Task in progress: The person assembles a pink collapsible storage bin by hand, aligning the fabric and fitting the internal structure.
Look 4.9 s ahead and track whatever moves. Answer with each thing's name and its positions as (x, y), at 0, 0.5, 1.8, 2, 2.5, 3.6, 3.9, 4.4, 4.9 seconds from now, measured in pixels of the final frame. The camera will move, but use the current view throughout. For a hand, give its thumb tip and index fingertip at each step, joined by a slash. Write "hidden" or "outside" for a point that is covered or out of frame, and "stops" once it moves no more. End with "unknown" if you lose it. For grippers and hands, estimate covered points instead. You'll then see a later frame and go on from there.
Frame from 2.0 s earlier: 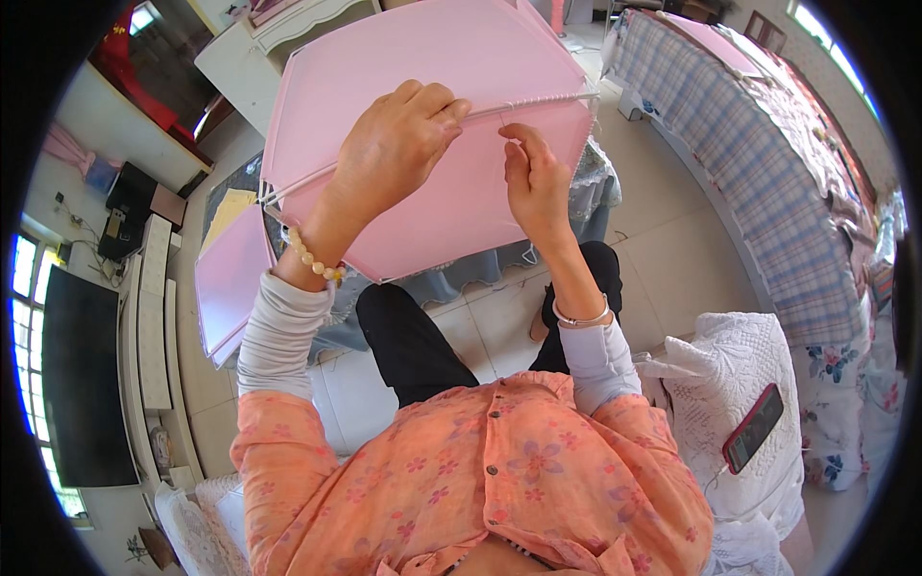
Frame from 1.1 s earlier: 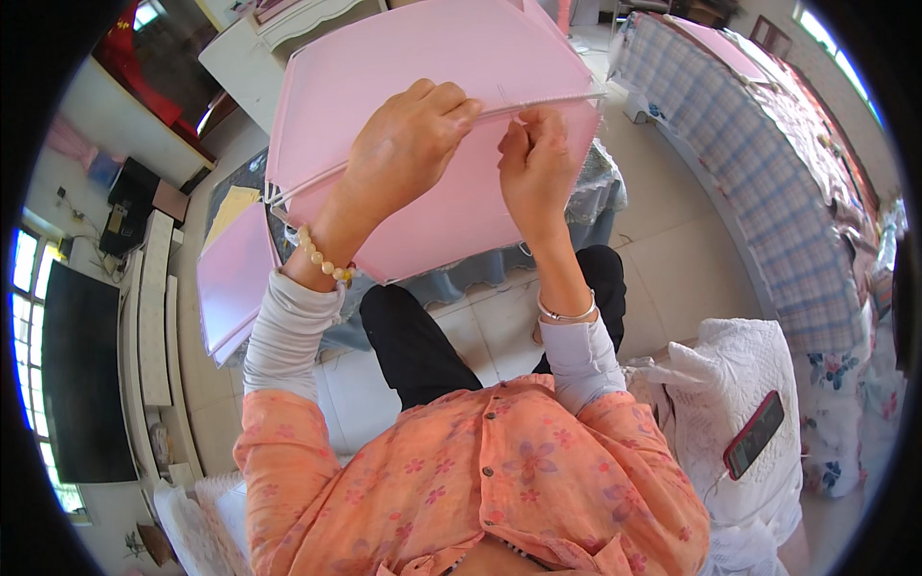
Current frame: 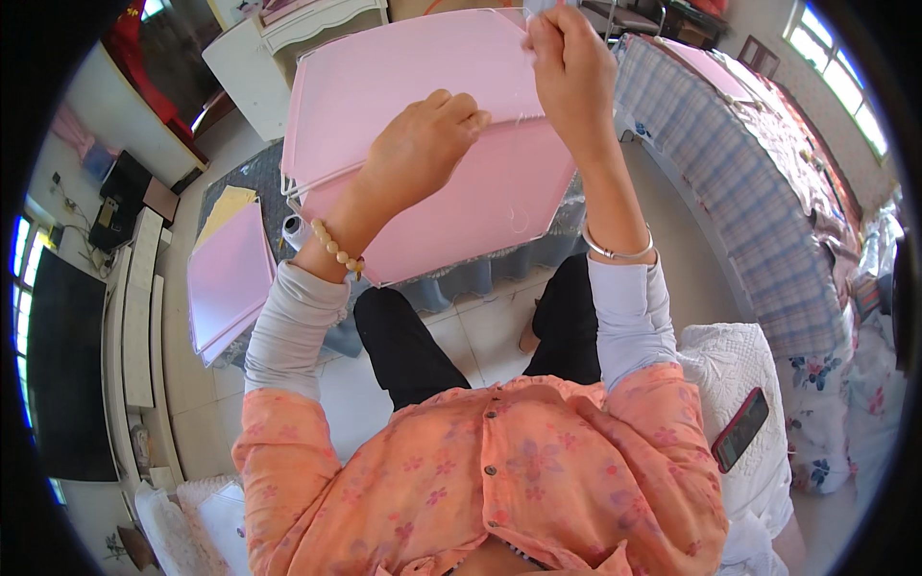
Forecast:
pink fabric storage bin: (432, 138) (437, 136) (434, 135) (436, 136) (432, 140) (431, 138) (423, 138) (419, 139) (413, 144)
sewing needle with white thread: (530, 40) (507, 145) (504, 123) (496, 108) (491, 102) (453, 57) (127, 95) (37, 276) hidden
left hand: (463, 138)/(480, 124) (455, 138)/(476, 116) (458, 135)/(474, 119) (455, 133)/(477, 119) (454, 137)/(478, 122) (443, 43)/(456, 56) unknown
right hand: (538, 35)/(536, 42) (514, 155)/(510, 141) (509, 138)/(512, 133) (504, 133)/(505, 124) (502, 102)/(503, 109) (525, 67)/(523, 75) (523, 68)/(517, 71) (518, 66)/(513, 67) (522, 56)/(509, 51)

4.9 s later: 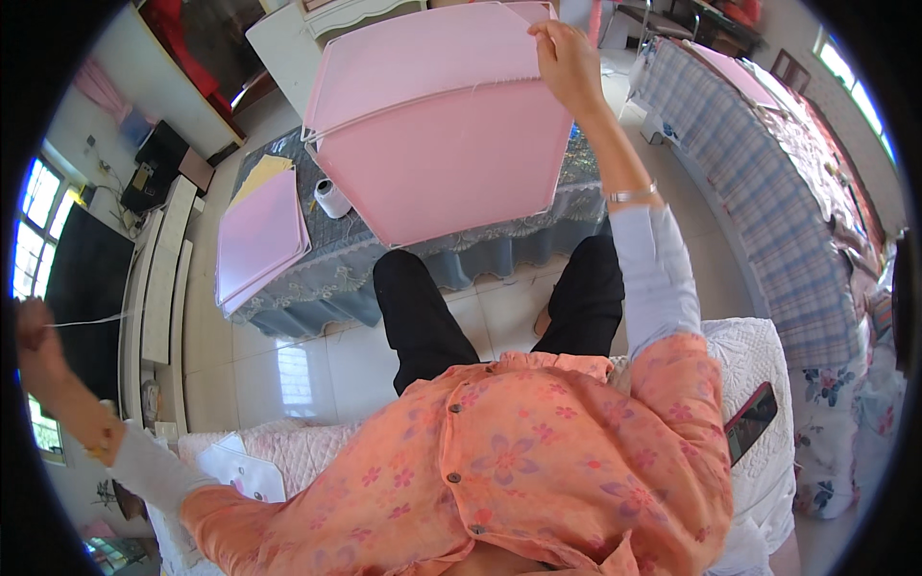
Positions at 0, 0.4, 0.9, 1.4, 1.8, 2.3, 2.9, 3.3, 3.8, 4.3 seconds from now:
sewing needle with white thread: (46, 325) (447, 224) (521, 158) (503, 119) (499, 116) (497, 114) (484, 88) (479, 76) (479, 53) (507, 106)
right hand: (537, 37)/(527, 34) (454, 216)/(431, 205) (519, 151)/(510, 156) (508, 127)/(504, 113) (504, 125)/(497, 111) (503, 122)/(496, 109) (495, 105)/(494, 100) (494, 93)/(496, 95) (480, 42)/(484, 47) (506, 110)/(508, 99)

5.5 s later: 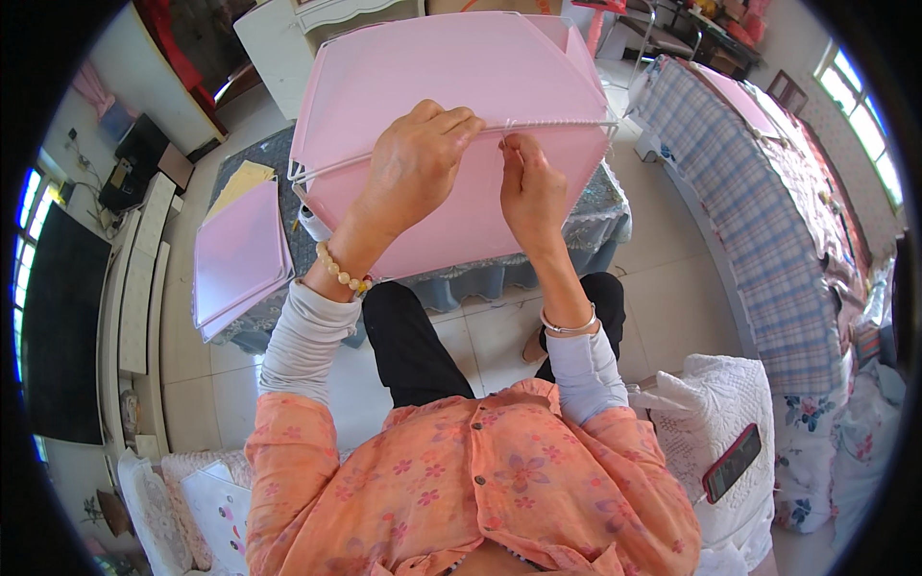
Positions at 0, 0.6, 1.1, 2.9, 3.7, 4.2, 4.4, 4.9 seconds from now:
pink fabric storage bin: (449, 138) (450, 140) (448, 144) (431, 141) (457, 137) (466, 137) (466, 137) (484, 129)
sewing needle with white thread: (504, 141) (491, 109) (497, 92) hidden (200, 342) (480, 281) (494, 268) (663, 164)
right hand: (508, 149)/(507, 142) (506, 135)/(509, 128) (490, 71)/(498, 77) (546, 48)/(539, 39) (597, 122)/(591, 119) (523, 229)/(508, 213) (510, 264)/(494, 259) (663, 181)/(665, 161)

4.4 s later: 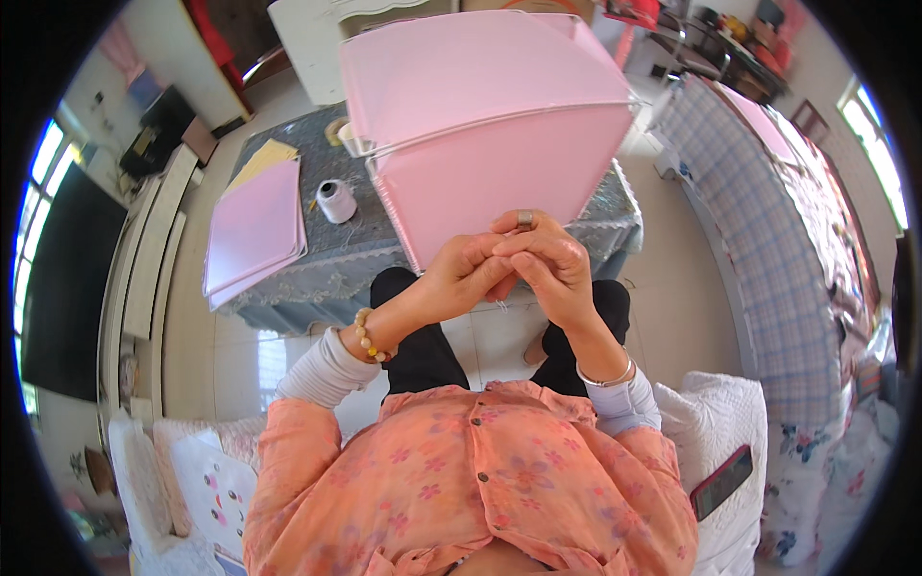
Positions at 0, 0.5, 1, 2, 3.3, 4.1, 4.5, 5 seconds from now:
sewing needle with white thread: (500, 253) (674, 172) (558, 141) (549, 122) (600, 46) (547, 143) (542, 131) (538, 112)
left hand: (512, 256)/(523, 264) (516, 139)/(527, 111) (519, 124)/(525, 110) (511, 126)/(527, 114) stops
right hand: (515, 251)/(501, 245) (673, 188)/(676, 169) (561, 147)/(556, 136) (556, 131)/(554, 124) (613, 39)/(608, 46) (552, 146)/(550, 143) (546, 139)/(544, 135) (544, 129)/(547, 129)

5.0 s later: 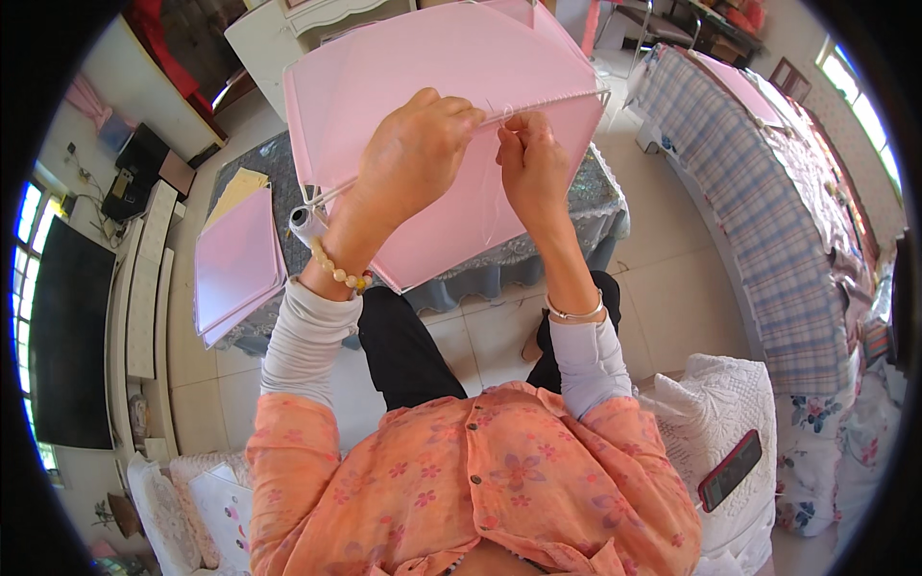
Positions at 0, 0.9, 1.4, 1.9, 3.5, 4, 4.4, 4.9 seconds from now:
sewing needle with white thread: (494, 112) (474, 25) hidden hidden (508, 148) (505, 158) (499, 154) (492, 152)
left hand: (458, 135)/(476, 121) (460, 142)/(474, 128) (465, 127)/(474, 121) (472, 115)/(483, 107) (459, 140)/(473, 121) stops
right hand: (503, 131)/(507, 129) (467, 31)/(482, 47) outside unknown

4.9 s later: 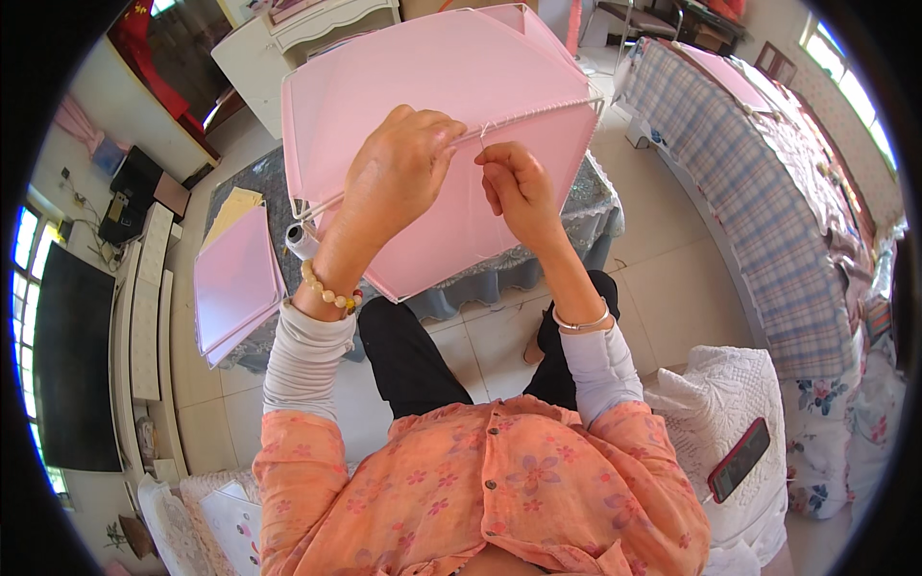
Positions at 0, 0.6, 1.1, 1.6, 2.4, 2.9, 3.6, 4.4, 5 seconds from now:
pink fabric storage bin: (438, 144) (437, 148) (439, 144) (438, 145) (427, 144) (430, 149) (431, 149) (428, 145) (418, 153)
sewing needle with white thread: (480, 160) (562, 211) (522, 97) (515, 74) (500, 61) (492, 160) (481, 153) (478, 136) (463, 109)
left hand: (449, 146)/(461, 131) (457, 157)/(466, 136) (492, 160)/(501, 146) (475, 156)/(481, 141) (512, 209)/(500, 211) (422, 162)/(423, 133) (424, 159)/(430, 132) stops
right hand: (488, 164)/(477, 163) (568, 205)/(560, 213) (528, 104)/(524, 103) (514, 91)/(514, 95) (499, 77)/(502, 78) (494, 170)/(487, 157) (489, 161)/(481, 149) (486, 143)/(484, 139) (512, 104)/(508, 90)

